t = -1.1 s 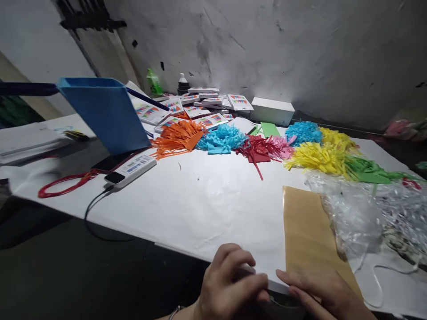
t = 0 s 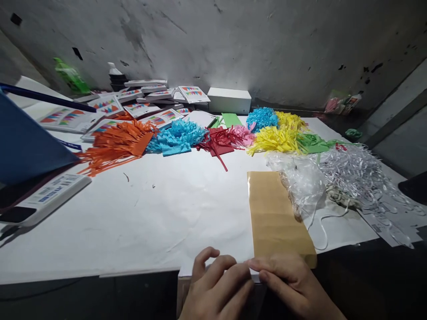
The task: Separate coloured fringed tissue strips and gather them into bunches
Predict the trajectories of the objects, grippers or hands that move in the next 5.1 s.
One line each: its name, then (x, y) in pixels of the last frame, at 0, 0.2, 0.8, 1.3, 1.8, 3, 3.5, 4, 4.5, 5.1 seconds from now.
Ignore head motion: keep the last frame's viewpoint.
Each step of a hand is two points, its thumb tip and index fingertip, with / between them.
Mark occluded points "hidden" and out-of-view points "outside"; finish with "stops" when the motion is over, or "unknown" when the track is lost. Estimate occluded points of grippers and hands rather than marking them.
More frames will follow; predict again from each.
flat printed packet in clear wrap: (252, 293) (254, 293) (255, 294) (241, 291) (185, 272) (234, 287) (236, 290) (238, 291) (191, 287) (180, 309)
glossy brown sticker sheet: (277, 219) (277, 219) (277, 219) (277, 219) (277, 219) (273, 225) (273, 231) (276, 232) (263, 230) (263, 230)
left hand: (244, 279)/(251, 287) (244, 282)/(255, 286) (250, 284)/(255, 294) (226, 275)/(235, 275) (157, 241)/(163, 240) (245, 282)/(254, 276) (247, 279)/(257, 273) (248, 276)/(256, 275) (208, 233)/(208, 239) (192, 253)/(196, 262)
right hand: (260, 277)/(244, 270) (259, 282)/(241, 273) (259, 275)/(242, 274) (260, 290)/(253, 274) (282, 260)/(278, 239) (261, 255)/(255, 250) (269, 263)/(258, 255) (274, 271)/(268, 275) (251, 261)/(252, 261) (211, 268)/(215, 270)

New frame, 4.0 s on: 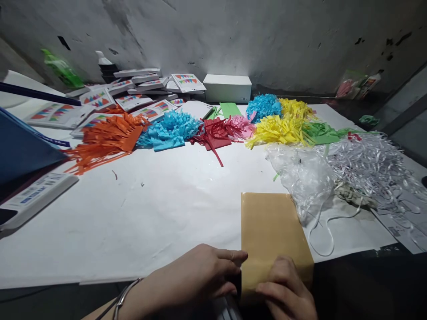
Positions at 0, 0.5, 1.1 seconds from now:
flat printed packet in clear wrap: (225, 308) (162, 314) outside
glossy brown sticker sheet: (274, 238) (259, 235) (259, 235)
left hand: (238, 291)/(248, 289) (184, 247)/(189, 251) (166, 271)/(173, 279)
right hand: (269, 285)/(261, 290) (239, 280)/(241, 278) (191, 286)/(196, 289)

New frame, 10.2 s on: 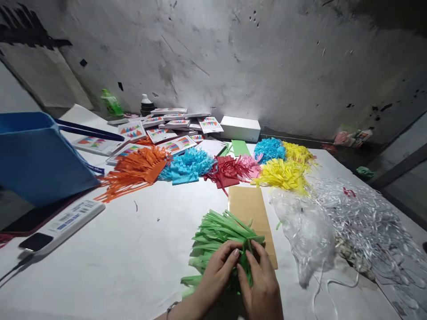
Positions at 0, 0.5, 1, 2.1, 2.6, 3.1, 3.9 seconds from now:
left hand: (241, 250)/(245, 252) (242, 254)/(242, 262) (241, 254)/(241, 262) (242, 253)/(242, 261) (242, 254)/(243, 260) (245, 264)/(243, 260) (232, 257)/(241, 258)
right hand: (243, 265)/(243, 252) (242, 270)/(247, 277) (244, 266)/(246, 274) (249, 264)/(246, 272) (246, 269)/(242, 273) (251, 264)/(250, 272) (252, 260)/(254, 245)

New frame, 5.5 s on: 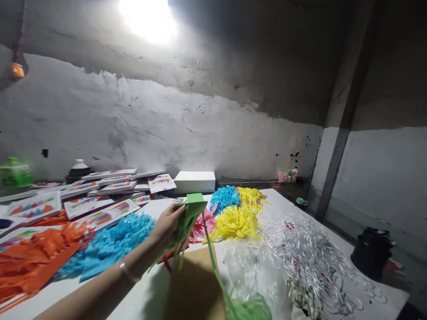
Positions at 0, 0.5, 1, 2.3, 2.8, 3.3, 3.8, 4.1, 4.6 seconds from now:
bunch of green fringed tissue: (187, 220) (263, 228) stops
left hand: (189, 200)/(187, 205) (265, 242)/(263, 232) outside outside outside outside outside outside outside

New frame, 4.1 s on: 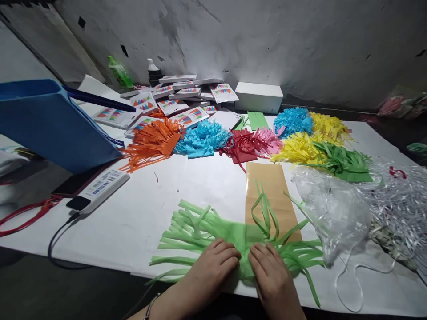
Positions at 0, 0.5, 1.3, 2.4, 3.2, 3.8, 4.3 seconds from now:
green fringed tissue sheet: (240, 245) (242, 248) (240, 248) (238, 252) (239, 253) (241, 256) (243, 255)
left hand: (232, 264)/(241, 271) (221, 239)/(229, 245) (232, 244)/(236, 249) (232, 245)/(227, 253) (234, 243)/(233, 247) (235, 250)/(231, 253) (240, 250)/(233, 253)
right hand: (264, 266)/(248, 256) (263, 240)/(256, 241) (254, 255)/(243, 247) (252, 257)/(243, 251) (247, 251)/(242, 252) (257, 263)/(249, 262) (251, 259)/(243, 257)

